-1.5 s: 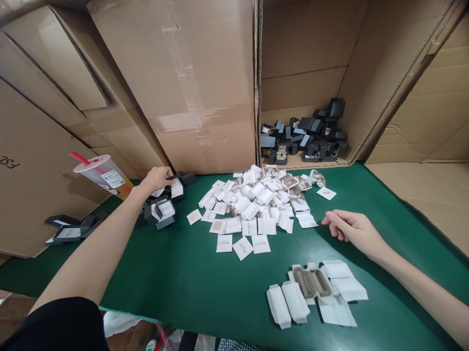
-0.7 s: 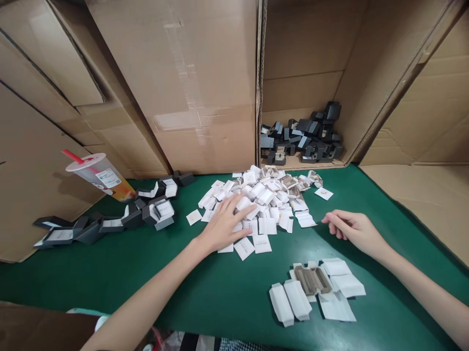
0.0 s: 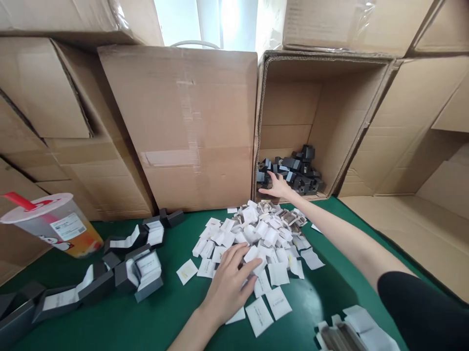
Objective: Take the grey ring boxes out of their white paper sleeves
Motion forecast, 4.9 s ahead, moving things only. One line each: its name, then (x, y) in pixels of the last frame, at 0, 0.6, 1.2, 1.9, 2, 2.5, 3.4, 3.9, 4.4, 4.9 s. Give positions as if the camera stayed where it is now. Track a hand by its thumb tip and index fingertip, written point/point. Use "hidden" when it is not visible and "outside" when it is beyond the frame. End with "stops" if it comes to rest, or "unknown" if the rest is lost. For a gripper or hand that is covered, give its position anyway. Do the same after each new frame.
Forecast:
grey ring box: hidden hidden hidden (277, 183) (285, 180) (358, 207) (318, 232) (274, 261) (270, 286) (276, 291)
bunch of grey ring boxes: hidden hidden hidden (288, 182) (297, 185) (349, 211) (394, 248) stops
white folded paper insert: hidden hidden hidden hidden hidden hidden (230, 243) (243, 252) (240, 260) (247, 272)
left hand: (250, 275)/(261, 264) (252, 276)/(263, 266) (253, 275)/(263, 265) (253, 277)/(262, 266) (253, 276)/(263, 265) (254, 273)/(263, 264) (231, 251)/(234, 249) (242, 257)/(237, 253) (237, 253)/(238, 248) (237, 255)/(246, 245)
right hand: (260, 191)/(268, 173) (260, 189)/(266, 176) (259, 190)/(264, 180) (270, 179)/(274, 178) (278, 176)/(280, 175) (356, 205)/(351, 203) (312, 225)/(304, 219) (283, 258)/(275, 249) (279, 276)/(277, 285) (282, 287)/(271, 282)

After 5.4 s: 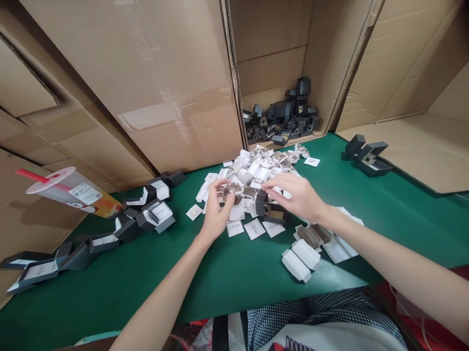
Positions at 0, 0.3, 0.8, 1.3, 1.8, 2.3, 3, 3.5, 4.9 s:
grey ring box: (270, 208) (270, 208) (265, 209) (251, 207) (259, 216) (260, 217) (260, 217) (260, 217) (258, 213)
white paper lid liner: hidden hidden (295, 184) (277, 188) (260, 213) (253, 201) (254, 202) (246, 192) (258, 214)
left hand: (232, 195)/(228, 181) (236, 199)/(233, 181) (253, 213)/(257, 202) (237, 198)/(245, 195) (250, 208)/(254, 198) (243, 200)/(244, 200) (244, 201)/(245, 204) (237, 195)/(237, 199) (247, 207)/(250, 194)
right hand: (270, 191)/(260, 191) (295, 180)/(297, 178) (295, 182)/(297, 179) (280, 181)/(276, 182) (261, 205)/(256, 202) (262, 203)/(259, 197) (269, 193)/(266, 184) (270, 188)/(270, 182) (261, 211)/(262, 211)

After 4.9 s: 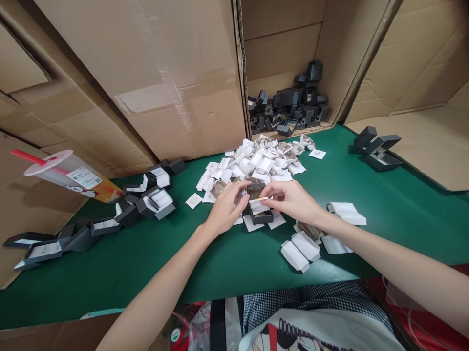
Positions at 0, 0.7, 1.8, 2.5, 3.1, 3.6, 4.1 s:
left hand: (247, 197)/(251, 185) (250, 200)/(252, 186) (248, 202)/(252, 189) (252, 214)/(260, 188) (254, 214)/(259, 190) (252, 212)/(260, 191) (251, 206)/(258, 190)

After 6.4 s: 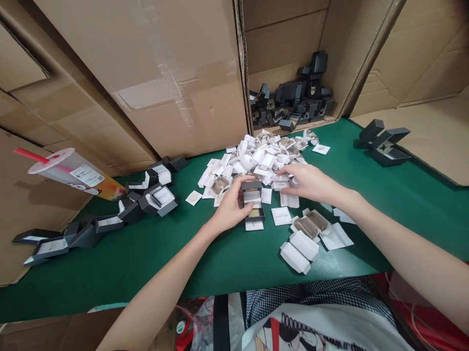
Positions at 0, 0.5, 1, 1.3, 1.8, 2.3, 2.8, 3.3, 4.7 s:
white printed paper insert: (281, 182) (274, 192) (261, 204) (265, 192) (273, 175) (264, 195) (266, 196) (260, 201) (262, 205)
left hand: (253, 202)/(255, 180) (250, 202)/(254, 181) (248, 205)/(255, 182) (250, 203)/(254, 182) (250, 203)/(255, 182) (251, 203)/(254, 181) (246, 200)/(249, 178) (244, 198)/(250, 177) (258, 203)/(256, 180)
right hand: (282, 189)/(278, 177) (281, 198)/(272, 189) (267, 210)/(259, 208) (271, 201)/(264, 191) (278, 174)/(276, 173) (274, 201)/(264, 188) (269, 204)/(264, 193) (265, 207)/(261, 202) (265, 195)/(268, 202)

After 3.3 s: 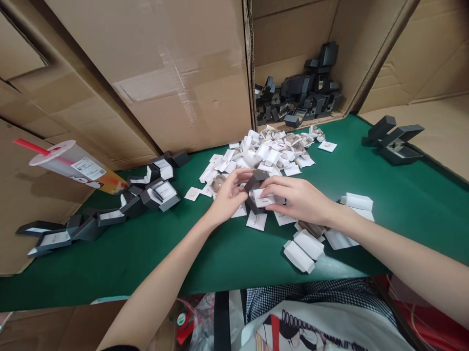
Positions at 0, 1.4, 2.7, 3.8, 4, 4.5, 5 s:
left hand: (247, 195)/(253, 173) (261, 200)/(260, 176) (259, 196)/(262, 188) (268, 213)/(270, 192) (263, 203)/(267, 192) (264, 206)/(266, 187) (265, 207)/(268, 189)
right hand: (269, 205)/(264, 199) (269, 192)/(271, 199) (270, 191)/(278, 201) (269, 193)/(273, 200) (268, 197)/(270, 200) (270, 196)/(265, 197) (267, 192)/(264, 191)

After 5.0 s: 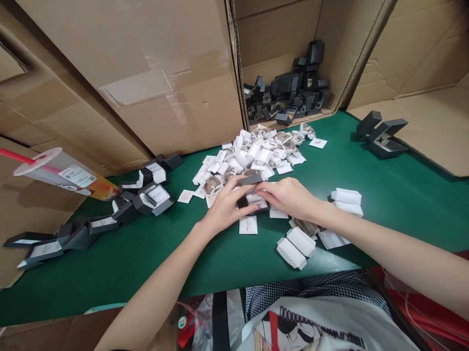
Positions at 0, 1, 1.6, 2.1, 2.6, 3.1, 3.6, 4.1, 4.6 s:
left hand: (258, 207)/(260, 188) (259, 208)/(251, 198) (251, 197)/(250, 197) (252, 196)/(253, 198) (250, 195)/(255, 196) (251, 198)/(253, 200) (254, 198)/(255, 203) (255, 198)/(255, 203) (256, 197)/(257, 191)
right hand: (260, 192)/(257, 191) (257, 193)/(260, 193) (256, 195)/(262, 194) (257, 193)/(263, 193) (264, 197)/(261, 192) (262, 188)/(261, 190) (260, 188)/(264, 192) stops

